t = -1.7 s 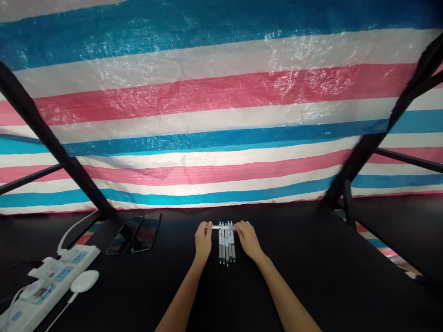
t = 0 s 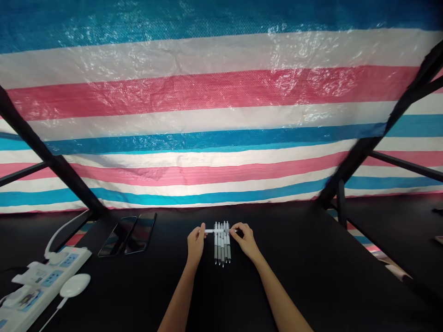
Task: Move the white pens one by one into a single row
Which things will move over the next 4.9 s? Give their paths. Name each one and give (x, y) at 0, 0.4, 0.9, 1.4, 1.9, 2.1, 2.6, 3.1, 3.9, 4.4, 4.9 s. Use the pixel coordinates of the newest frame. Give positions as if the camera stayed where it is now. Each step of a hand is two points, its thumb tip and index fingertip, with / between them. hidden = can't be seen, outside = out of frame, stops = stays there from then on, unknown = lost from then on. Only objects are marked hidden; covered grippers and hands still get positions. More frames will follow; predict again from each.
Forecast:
left hand: (205, 224)/(205, 238) (205, 225)/(207, 224) (201, 224)/(201, 238) (199, 224)/(202, 228) (194, 224)/(197, 228) (194, 224)/(197, 227) (195, 224)/(198, 227) (196, 224)/(199, 227) (202, 225)/(204, 226) stops
right hand: (231, 229)/(231, 233) (235, 226)/(235, 231) (234, 228)/(232, 228) (237, 225)/(236, 224) (240, 223)/(239, 223) (241, 223)/(240, 223) (241, 222)/(239, 223) (241, 222)/(239, 223) (234, 227)/(233, 225) stops

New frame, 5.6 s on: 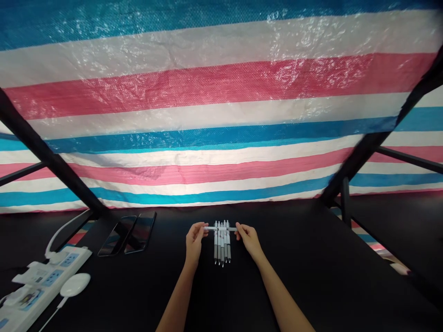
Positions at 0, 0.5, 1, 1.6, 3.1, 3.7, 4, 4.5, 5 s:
white pen with grey grip: (221, 229) (221, 229) (220, 231) (219, 231) (218, 231) (218, 231) (218, 232) (219, 233) (210, 238)
left hand: (204, 226)/(206, 224) (204, 226)/(204, 226) (205, 227)/(203, 227) (204, 226)/(201, 227) (203, 226)/(200, 227) (203, 226)/(200, 227) (204, 227)/(200, 227) (215, 232)/(212, 223) (206, 226)/(198, 214)
right hand: (237, 222)/(238, 239) (237, 222)/(238, 236) (235, 224)/(231, 226) (234, 225)/(230, 234) (231, 228)/(231, 237) (230, 230)/(231, 236) (231, 227)/(233, 242) (233, 225)/(233, 245) (235, 224)/(229, 236)

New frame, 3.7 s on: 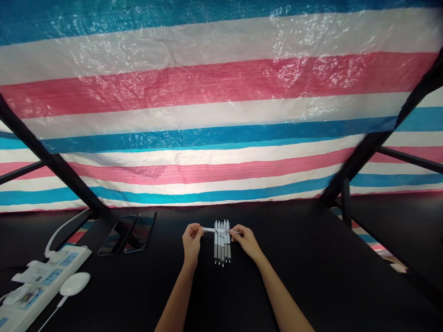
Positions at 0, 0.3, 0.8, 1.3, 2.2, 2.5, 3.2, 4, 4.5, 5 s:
white pen with grey grip: (218, 231) (218, 232) (219, 233) (210, 238) (206, 244) (207, 244) (207, 243) (207, 245) (207, 244) (208, 248)
left hand: (203, 226)/(200, 226) (204, 226)/(200, 227) (215, 232)/(212, 223) (206, 225)/(198, 213) (207, 227)/(204, 215) (208, 227)/(206, 216) (206, 226)/(203, 214) (209, 227)/(208, 219) (207, 226)/(205, 217) (210, 228)/(210, 220)

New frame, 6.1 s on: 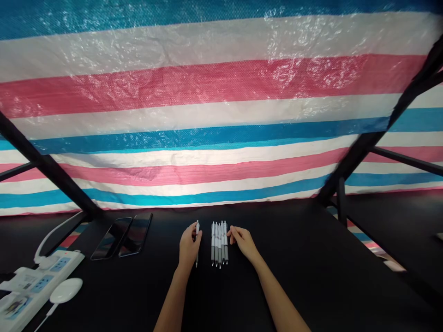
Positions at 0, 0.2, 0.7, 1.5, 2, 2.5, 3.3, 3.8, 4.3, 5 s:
white pen with grey grip: (213, 243) (213, 243) (213, 243) (209, 243) (207, 231) (213, 229) stops
left hand: (200, 230)/(199, 222) (199, 231)/(200, 225) (207, 234)/(207, 234) (210, 240)/(212, 240) (211, 232)/(193, 215) (204, 229)/(201, 223) (201, 231)/(200, 238) (202, 230)/(201, 238) (202, 229)/(203, 238) (200, 229)/(198, 240)
right hand: (231, 225)/(227, 236) (231, 225)/(227, 236) (230, 225)/(227, 236) (230, 225)/(227, 236) (223, 239)/(223, 229) (229, 231)/(224, 233) (228, 233)/(225, 239) (228, 231)/(223, 233) (233, 228)/(228, 231) (229, 232)/(225, 231)

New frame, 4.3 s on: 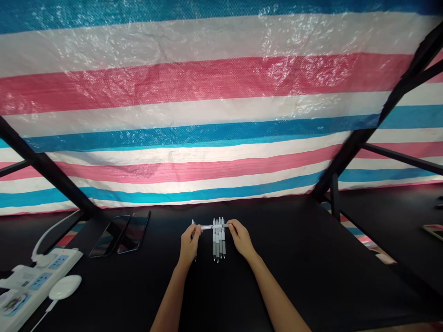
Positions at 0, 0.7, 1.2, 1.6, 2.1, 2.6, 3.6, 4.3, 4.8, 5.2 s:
white pen with grey grip: (213, 227) (211, 228) (211, 227) (210, 227) (211, 227) (210, 226) (207, 228) (204, 226) (207, 226) (208, 227)
left hand: (200, 225)/(201, 234) (198, 225)/(197, 236) (195, 222)/(196, 233) (194, 222)/(194, 234) (194, 224)/(195, 233) (193, 223)/(195, 232) (183, 221)/(180, 237) (179, 221)/(175, 238) (185, 221)/(179, 237) (187, 222)/(182, 237)

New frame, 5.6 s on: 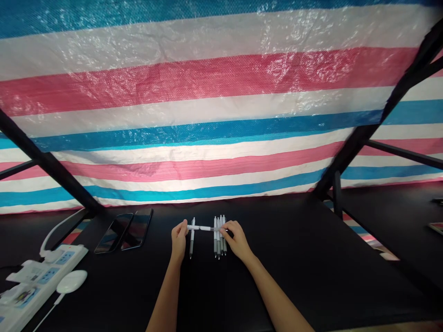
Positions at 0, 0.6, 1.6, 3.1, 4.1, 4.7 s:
left hand: (187, 219)/(181, 235) (188, 219)/(182, 234) (188, 220)/(186, 234) (192, 219)/(188, 233) (189, 218)/(190, 232) (195, 219)/(186, 207)
right hand: (221, 228)/(219, 232) (224, 228)/(222, 227) (226, 226)/(224, 224) (225, 224)/(224, 230) (224, 223)/(231, 239) (212, 236)/(216, 248)

